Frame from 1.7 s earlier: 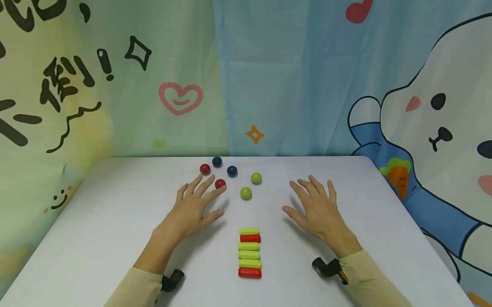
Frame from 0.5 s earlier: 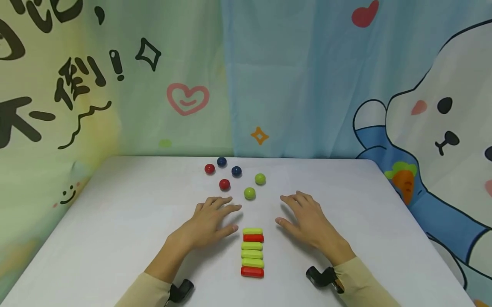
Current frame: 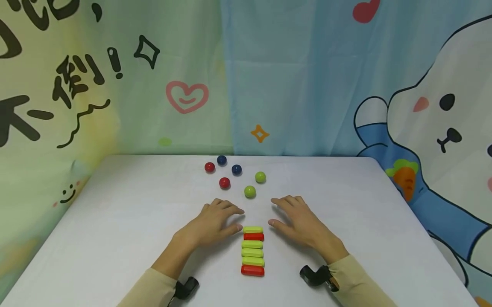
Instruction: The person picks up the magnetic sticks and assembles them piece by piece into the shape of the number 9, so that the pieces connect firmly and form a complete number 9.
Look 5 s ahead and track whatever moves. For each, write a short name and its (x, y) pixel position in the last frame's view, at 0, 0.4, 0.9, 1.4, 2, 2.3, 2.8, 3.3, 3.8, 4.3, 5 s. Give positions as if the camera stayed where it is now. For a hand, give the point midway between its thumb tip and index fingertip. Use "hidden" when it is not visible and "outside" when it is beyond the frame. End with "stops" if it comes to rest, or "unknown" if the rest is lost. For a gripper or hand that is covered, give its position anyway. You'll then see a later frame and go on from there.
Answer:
yellow-green magnetic stick: (253, 229) (253, 229) (253, 229) (254, 229) (253, 226) (254, 224) (252, 220) (251, 216) (250, 213) stops
right hand: (275, 210) (272, 212) (269, 217) (266, 221) (263, 223) (263, 223) (263, 220) (262, 216) (261, 214) (261, 212) (261, 193)

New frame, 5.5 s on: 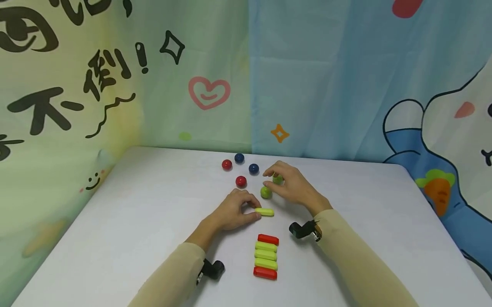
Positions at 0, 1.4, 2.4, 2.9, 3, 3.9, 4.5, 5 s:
blue magnetic ball: (254, 169) (254, 169) (260, 169) (266, 173) (267, 174) (282, 200) (283, 209) (280, 210)
right hand: (270, 180) (260, 168) (263, 169) (268, 173) (268, 175) (285, 199) (287, 209) (284, 210)

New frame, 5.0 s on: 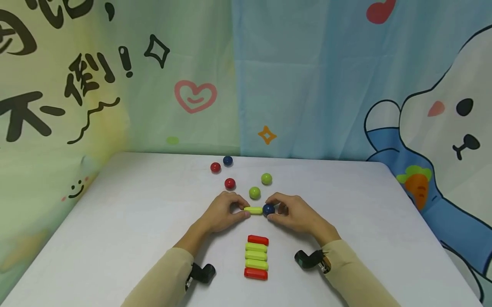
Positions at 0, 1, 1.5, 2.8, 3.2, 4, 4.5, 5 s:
red magnetic ball: (230, 184) (230, 184) (230, 184) (230, 184) (230, 184) (230, 185) (231, 188) (236, 193)
left hand: (255, 209) (255, 206) (252, 204) (244, 186) (247, 183) (241, 185) (243, 187) (246, 193)

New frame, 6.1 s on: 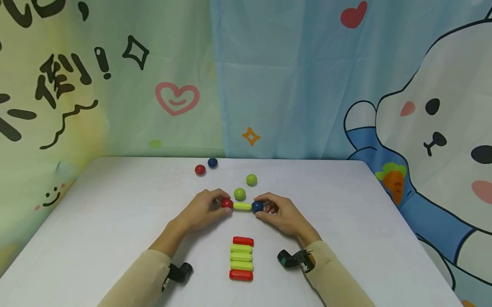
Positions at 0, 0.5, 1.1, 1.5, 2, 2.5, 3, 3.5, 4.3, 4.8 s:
red magnetic stick: (243, 241) (243, 241) (243, 241) (243, 241) (243, 241) (243, 241) (243, 241) (245, 240) (243, 234) (239, 231)
left hand: (236, 204) (237, 204) (237, 202) (239, 204) (242, 213) (249, 225) (253, 232) (252, 235) (253, 233) (247, 230)

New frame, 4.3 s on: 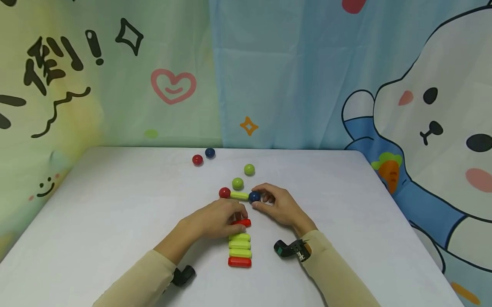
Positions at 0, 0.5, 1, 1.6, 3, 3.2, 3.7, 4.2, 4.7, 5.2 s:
red magnetic stick: (241, 223) (237, 221) (229, 216) (219, 209) (224, 208) (224, 208) (225, 212) stops
left hand: (252, 223) (245, 220) (237, 214) (224, 204) (232, 208) (232, 208) (227, 203) (220, 190) (212, 179) (208, 171)

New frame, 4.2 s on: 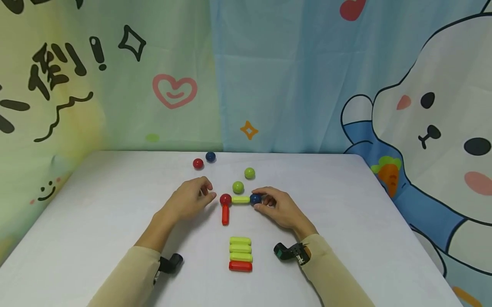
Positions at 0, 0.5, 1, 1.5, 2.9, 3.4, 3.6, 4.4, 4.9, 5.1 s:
red magnetic ball: (198, 164) (198, 164) (198, 164) (198, 164) (194, 168) (199, 176) (201, 179) (203, 199) (201, 211) (202, 214)
left hand: (220, 193) (212, 183) (209, 174) (207, 169) (206, 168) (211, 176) (213, 179) (215, 198) (212, 210) (214, 214)
right hand: (260, 199) (260, 199) (260, 199) (260, 199) (249, 199) (240, 199) (238, 200) (231, 208) stops

